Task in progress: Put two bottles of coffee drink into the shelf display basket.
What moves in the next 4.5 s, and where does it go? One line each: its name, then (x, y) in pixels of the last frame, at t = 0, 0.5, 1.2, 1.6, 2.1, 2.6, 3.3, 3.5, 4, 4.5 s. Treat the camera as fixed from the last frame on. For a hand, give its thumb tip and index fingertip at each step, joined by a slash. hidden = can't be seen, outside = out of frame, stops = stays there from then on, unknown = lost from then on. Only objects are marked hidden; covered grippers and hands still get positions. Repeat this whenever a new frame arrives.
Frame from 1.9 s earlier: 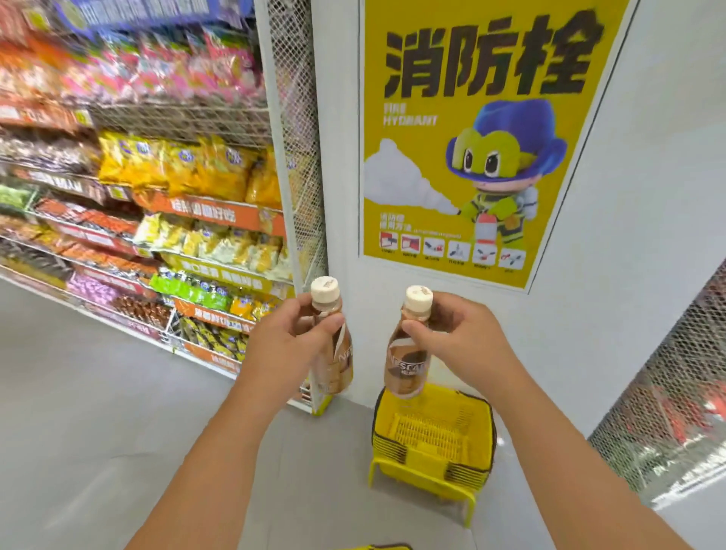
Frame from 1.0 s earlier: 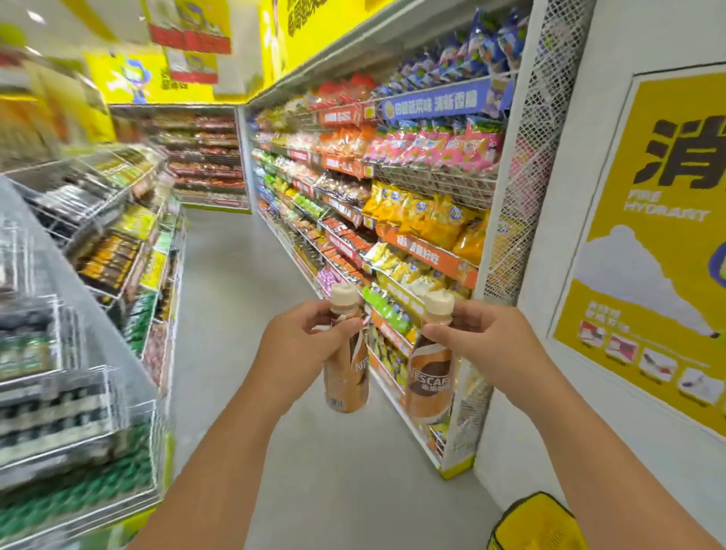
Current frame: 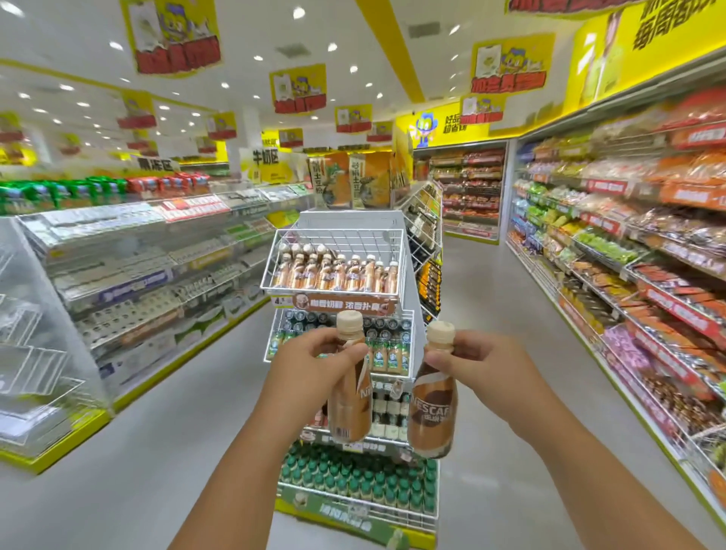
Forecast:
Nescafe coffee bottle: (349, 380) (348, 314) (349, 273) (346, 266) (348, 268) (353, 271) (369, 271) (387, 273) (395, 279) (396, 280)
Nescafe coffee bottle: (433, 392) (394, 307) (377, 272) (373, 265) (381, 277) (380, 276) stops
left hand: (363, 339)/(356, 334) (356, 280)/(352, 282) (347, 244)/(345, 246) (341, 241)/(341, 241) (344, 240)/(345, 240) (351, 242)/(351, 243) (341, 243)/(343, 236) (344, 252)/(344, 241) (347, 253)/(348, 241) (350, 258)/(348, 244)
right hand: (425, 353)/(423, 345) (389, 287)/(388, 284) (374, 256)/(377, 260) (369, 249)/(378, 257) (379, 260)/(385, 263) (375, 255)/(390, 256) (352, 257)/(356, 255) (367, 259)/(372, 262) (374, 266)/(382, 262) (376, 262)/(391, 255)

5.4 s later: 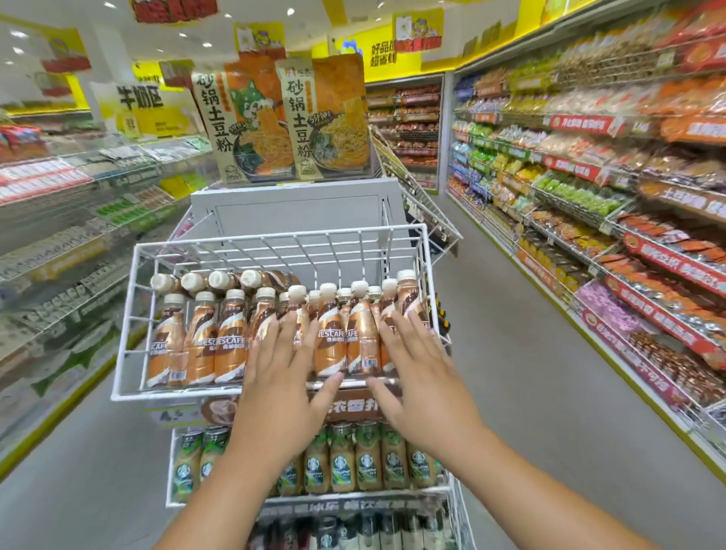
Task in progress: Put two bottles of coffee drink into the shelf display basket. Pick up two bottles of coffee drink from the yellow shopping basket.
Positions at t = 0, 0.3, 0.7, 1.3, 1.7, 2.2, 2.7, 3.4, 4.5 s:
left hand: (337, 372)/(311, 314) (335, 455)/(315, 371) outside unknown
right hand: (370, 376)/(385, 315) (383, 473)/(419, 396) outside unknown

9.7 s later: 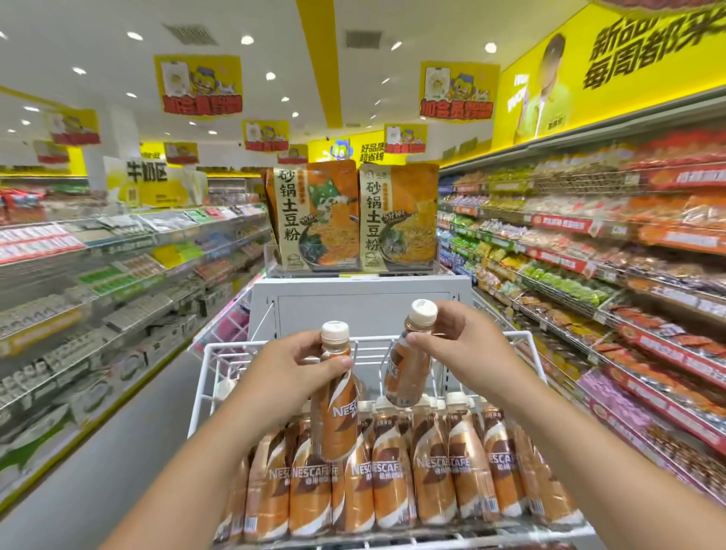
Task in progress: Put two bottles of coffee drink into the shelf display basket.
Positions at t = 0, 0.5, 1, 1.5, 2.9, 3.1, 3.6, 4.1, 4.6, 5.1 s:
Nescafe coffee bottle: (335, 394) (334, 381) (331, 388) (340, 387) (425, 358) (429, 362) (418, 372) (414, 375) (417, 377) (411, 380)
Nescafe coffee bottle: (410, 355) (392, 370) (385, 378) (378, 379) stops
left hand: (351, 357)/(348, 343) (344, 347)/(344, 335) (341, 355)/(341, 340) (353, 353)/(352, 339) (361, 414)/(343, 365) (363, 417)/(344, 366) (368, 413)/(352, 357) (358, 408)/(343, 354) (360, 414)/(345, 358) (363, 411)/(349, 357)
right hand: (409, 339)/(411, 323) (386, 379)/(387, 356) (377, 387)/(381, 375) (376, 390)/(376, 359) (419, 374)/(422, 340) (421, 377)/(427, 345) (413, 388)/(416, 365) (407, 384)/(411, 370) (407, 384)/(417, 370) (408, 392)/(415, 354)

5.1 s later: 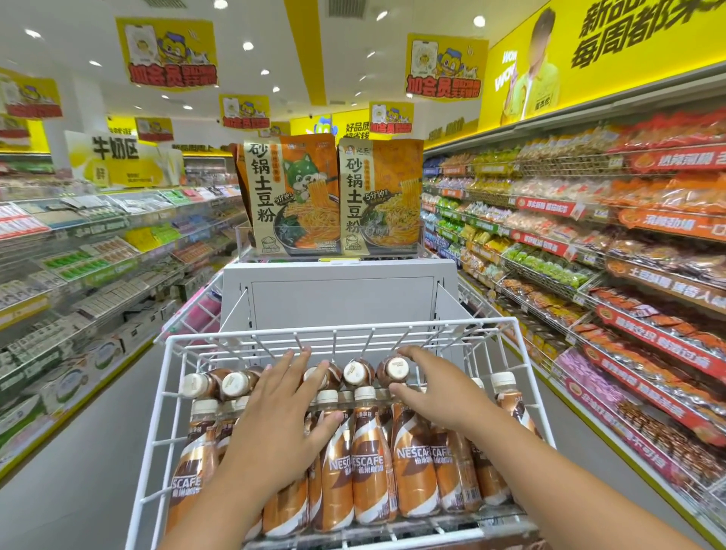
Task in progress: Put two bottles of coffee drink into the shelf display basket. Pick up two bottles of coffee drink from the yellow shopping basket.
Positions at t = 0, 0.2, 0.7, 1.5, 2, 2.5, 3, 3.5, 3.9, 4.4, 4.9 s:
left hand: (341, 406)/(326, 348) (338, 407)/(325, 349) (342, 453)/(327, 377) outside unknown
right hand: (390, 383)/(398, 343) (387, 387)/(397, 338) (393, 445)/(405, 376) outside unknown

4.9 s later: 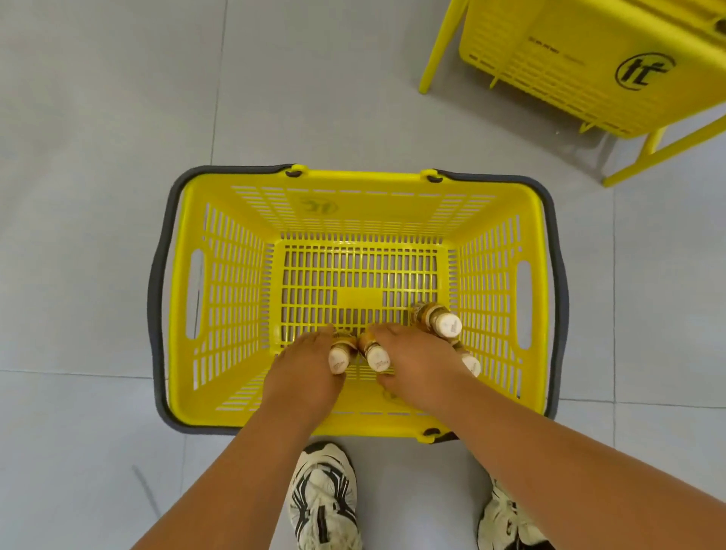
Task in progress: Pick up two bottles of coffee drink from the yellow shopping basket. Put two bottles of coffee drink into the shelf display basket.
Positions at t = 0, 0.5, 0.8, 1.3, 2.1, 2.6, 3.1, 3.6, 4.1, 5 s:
Nescafe coffee bottle: (341, 353) (340, 344) (300, 246) hidden hidden hidden hidden hidden hidden hidden
Nescafe coffee bottle: (374, 352) (392, 341) (534, 272) hidden hidden hidden hidden hidden hidden hidden
left hand: (346, 365)/(331, 319) (355, 356)/(355, 329) (399, 275)/(360, 161) unknown
right hand: (379, 370)/(368, 323) (392, 354)/(385, 328) (492, 299)/(491, 236) unknown

